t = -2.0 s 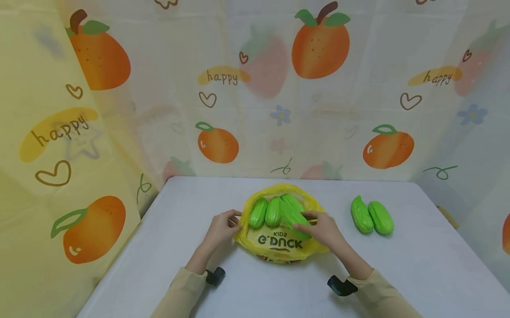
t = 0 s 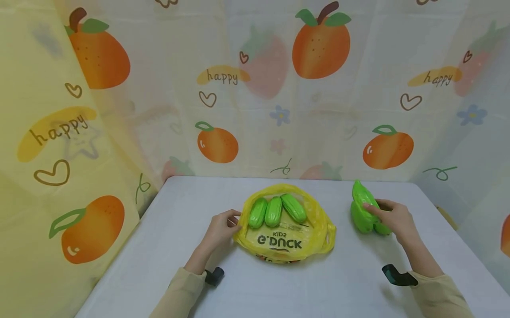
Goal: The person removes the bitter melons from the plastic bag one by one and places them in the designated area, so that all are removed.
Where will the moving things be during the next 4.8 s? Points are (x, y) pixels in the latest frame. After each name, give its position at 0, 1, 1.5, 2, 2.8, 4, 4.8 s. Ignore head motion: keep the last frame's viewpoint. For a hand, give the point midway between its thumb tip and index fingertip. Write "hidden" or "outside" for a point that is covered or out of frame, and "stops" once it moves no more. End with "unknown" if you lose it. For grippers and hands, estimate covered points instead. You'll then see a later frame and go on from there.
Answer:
green bitter melon: (366, 202) (393, 208) (404, 213) (405, 217) (403, 220) hidden (399, 220)
right hand: (364, 201) (393, 208) (404, 212) (405, 214) (402, 218) unknown

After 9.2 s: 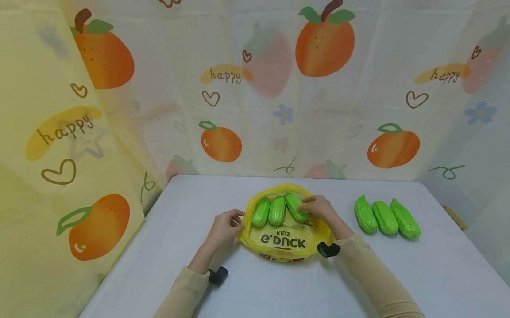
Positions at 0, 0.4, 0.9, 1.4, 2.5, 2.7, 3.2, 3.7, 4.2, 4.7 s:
green bitter melon: (296, 208) (294, 209) (294, 210) (295, 211) (297, 212) (299, 212) (306, 211) (313, 213) (326, 218) (340, 223)
right hand: (295, 204) (293, 207) (293, 210) (294, 211) (297, 215) (299, 214) (305, 214) (312, 217) (323, 221) (337, 228)

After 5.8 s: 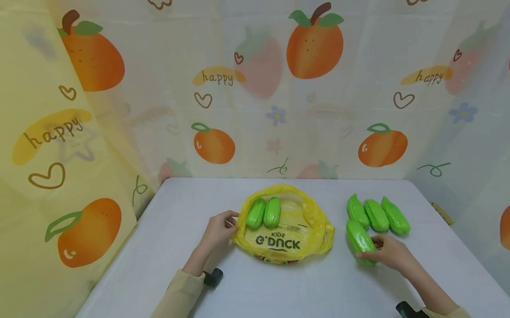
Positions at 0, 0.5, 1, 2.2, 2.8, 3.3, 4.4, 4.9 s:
green bitter melon: (362, 242) (369, 248) (370, 252) stops
right hand: (358, 246) (366, 252) (366, 254) (371, 256) (372, 251) (374, 231) (316, 205) (294, 204)

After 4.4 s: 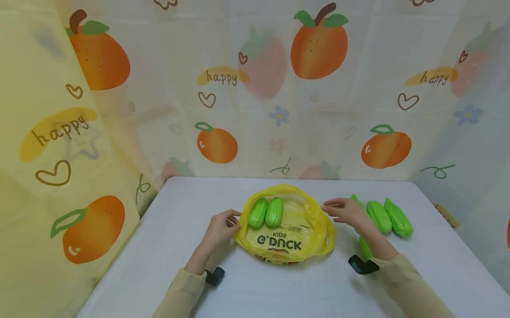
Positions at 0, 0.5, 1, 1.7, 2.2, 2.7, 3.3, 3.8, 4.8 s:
right hand: (318, 206) (296, 205) (282, 204) (275, 208) (273, 209) (269, 208) (268, 207) (266, 208) (271, 208)

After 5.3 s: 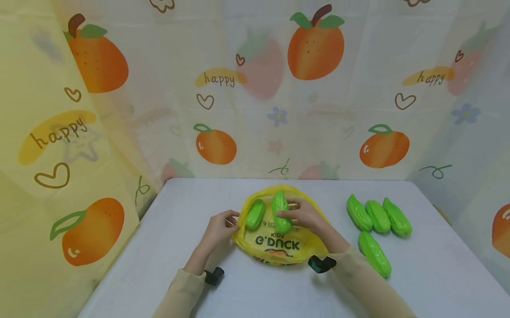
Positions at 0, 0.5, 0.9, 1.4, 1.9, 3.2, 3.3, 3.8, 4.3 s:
green bitter melon: (281, 212) (290, 210) (300, 209) (314, 211) (331, 210) (373, 222) (376, 224) (389, 236) (394, 243)
right hand: (275, 206) (284, 204) (293, 203) (306, 204) (323, 203) (366, 214) (370, 216) (383, 225) (387, 233)

